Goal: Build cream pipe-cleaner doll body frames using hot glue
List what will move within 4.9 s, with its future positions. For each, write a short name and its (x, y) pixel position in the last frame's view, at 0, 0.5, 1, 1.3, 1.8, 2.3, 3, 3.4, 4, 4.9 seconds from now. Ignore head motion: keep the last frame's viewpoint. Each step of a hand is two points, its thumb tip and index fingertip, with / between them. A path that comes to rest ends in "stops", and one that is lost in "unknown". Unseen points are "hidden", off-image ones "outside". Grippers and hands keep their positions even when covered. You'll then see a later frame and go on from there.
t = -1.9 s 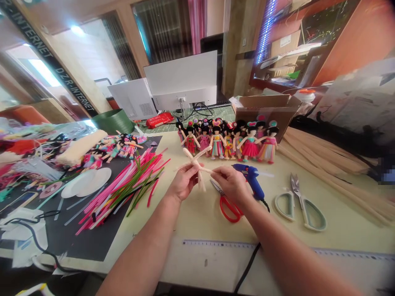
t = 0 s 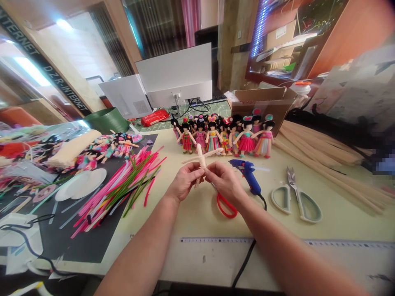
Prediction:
cream pipe-cleaner doll frame: (202, 161) (202, 162) (190, 160) (191, 161) (195, 162) (195, 154) (191, 162) stops
blue hot glue gun: (247, 173) (247, 173) (247, 173) (247, 173) (247, 173) (247, 173) (247, 173) (247, 173) (247, 171) (227, 165)
long cream pipe cleaner: hidden hidden hidden hidden hidden (321, 156) (311, 176) (310, 211) (304, 209) (289, 202)
left hand: (205, 170)/(206, 168) (206, 170)/(206, 171) (194, 164)/(193, 163) (195, 165)/(194, 164) (200, 167)/(199, 166) (202, 161)/(200, 161) (195, 165)/(195, 164) (194, 165)/(194, 165) (196, 165)/(197, 165) (192, 160)/(192, 164)
right hand: (204, 170)/(206, 175) (208, 172)/(208, 176) (208, 177)/(207, 182) (285, 152)/(277, 155) (306, 162)/(305, 161) (313, 162)/(311, 159) (299, 173)/(299, 172) (285, 187)/(285, 184) (241, 177)/(246, 179) (219, 167)/(221, 175)

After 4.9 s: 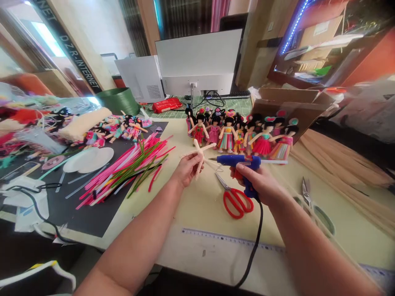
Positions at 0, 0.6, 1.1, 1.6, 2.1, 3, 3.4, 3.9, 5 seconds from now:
blue hot glue gun: (243, 164) (239, 168) (237, 168) (235, 169) (235, 169) (236, 169) stops
right hand: (235, 165)/(233, 174) (229, 169)/(226, 173) (226, 170)/(227, 179) (225, 170)/(226, 179) (224, 170)/(225, 176) (225, 170)/(223, 176) stops

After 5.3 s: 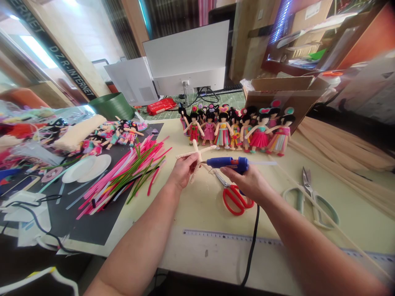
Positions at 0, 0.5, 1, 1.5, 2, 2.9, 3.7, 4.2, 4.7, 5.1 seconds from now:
cream pipe-cleaner doll frame: (199, 156) (199, 156) (199, 156) (195, 155) (195, 155) (200, 157) (206, 162) (209, 164) stops
blue hot glue gun: (234, 165) (234, 165) (234, 165) (244, 160) (249, 165) stops
long cream pipe cleaner: (319, 209) (319, 209) (319, 209) (319, 209) (307, 196) (230, 185) (230, 195) (229, 195) (228, 192) (231, 189)
left hand: (200, 153)/(200, 157) (200, 153)/(200, 155) (201, 153)/(201, 156) (196, 151)/(196, 153) (196, 152)/(196, 154) (202, 154)/(202, 158) (209, 161)/(207, 163) (212, 162)/(209, 164) (213, 163)/(210, 165) (214, 166)/(212, 165)
right hand: (221, 167)/(219, 170) (222, 167)/(221, 170) (222, 167)/(219, 168) (237, 162)/(237, 169) (272, 169)/(269, 162) (222, 177)/(221, 179) (218, 173)/(222, 179) (214, 174)/(227, 182) (215, 173)/(229, 183) (216, 172)/(224, 178)

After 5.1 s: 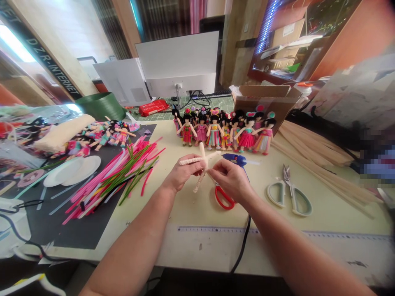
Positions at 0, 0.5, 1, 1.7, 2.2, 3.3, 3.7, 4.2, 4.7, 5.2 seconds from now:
long cream pipe cleaner: (222, 183) (224, 182) (224, 183) (225, 186) (227, 186) (232, 199) (227, 194) (224, 187) (222, 186) (229, 189)
left hand: (206, 164)/(205, 163) (207, 172)/(206, 164) (206, 172)/(206, 165) (204, 176)/(206, 169) (206, 176)/(207, 169) (212, 166)/(206, 160) (207, 164)/(203, 159) (206, 165)/(204, 163) (208, 170)/(205, 167) (207, 175)/(206, 166)
right hand: (209, 170)/(216, 175) (210, 170)/(213, 176) (209, 171)/(213, 178) (212, 172)/(214, 177) (211, 171)/(216, 176) (212, 167)/(214, 170) (211, 166)/(211, 169) (207, 172)/(205, 170) (211, 169)/(212, 174) (212, 170)/(213, 173)

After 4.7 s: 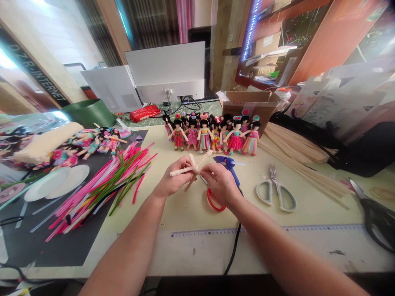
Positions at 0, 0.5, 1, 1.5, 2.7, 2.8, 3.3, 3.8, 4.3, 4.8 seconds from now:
cream pipe-cleaner doll frame: (195, 169) (195, 170) (198, 170) (195, 165) (192, 162) (192, 162) (192, 162) (193, 168) (197, 171) (194, 165)
long cream pipe cleaner: (211, 188) (217, 190) (228, 204) (224, 204) (218, 201) (218, 201) (212, 186) (211, 185) (229, 203) (222, 203)
left hand: (198, 173)/(195, 170) (197, 178)/(196, 170) (201, 179)/(198, 171) (198, 170)/(194, 165) (194, 166)/(194, 162) (194, 167)/(194, 162) (193, 168)/(194, 165) (195, 175)/(197, 170) (200, 179)/(201, 174) (199, 170)/(198, 166)

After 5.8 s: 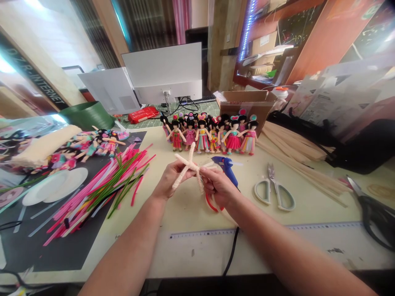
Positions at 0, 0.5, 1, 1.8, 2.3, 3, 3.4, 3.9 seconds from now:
cream pipe-cleaner doll frame: (191, 165) (191, 166) (192, 164) (198, 169) (200, 172) (198, 178) (196, 181) (196, 177)
long cream pipe cleaner: (222, 208) (222, 209) (218, 202) (217, 199) (219, 197) (228, 205) stops
left hand: (197, 173)/(197, 167) (197, 174)/(197, 168) (188, 163)/(195, 165) (198, 174)/(200, 171) (189, 171)/(200, 160) (187, 164)/(198, 174) (198, 177)/(201, 178) (202, 177)/(198, 178)
right hand: (200, 168)/(207, 178) (199, 169)/(207, 179) (203, 166)/(209, 175) (202, 168)/(209, 173) (206, 163)/(213, 169) (202, 168)/(203, 171) (200, 170)/(203, 174) (199, 170)/(205, 174)

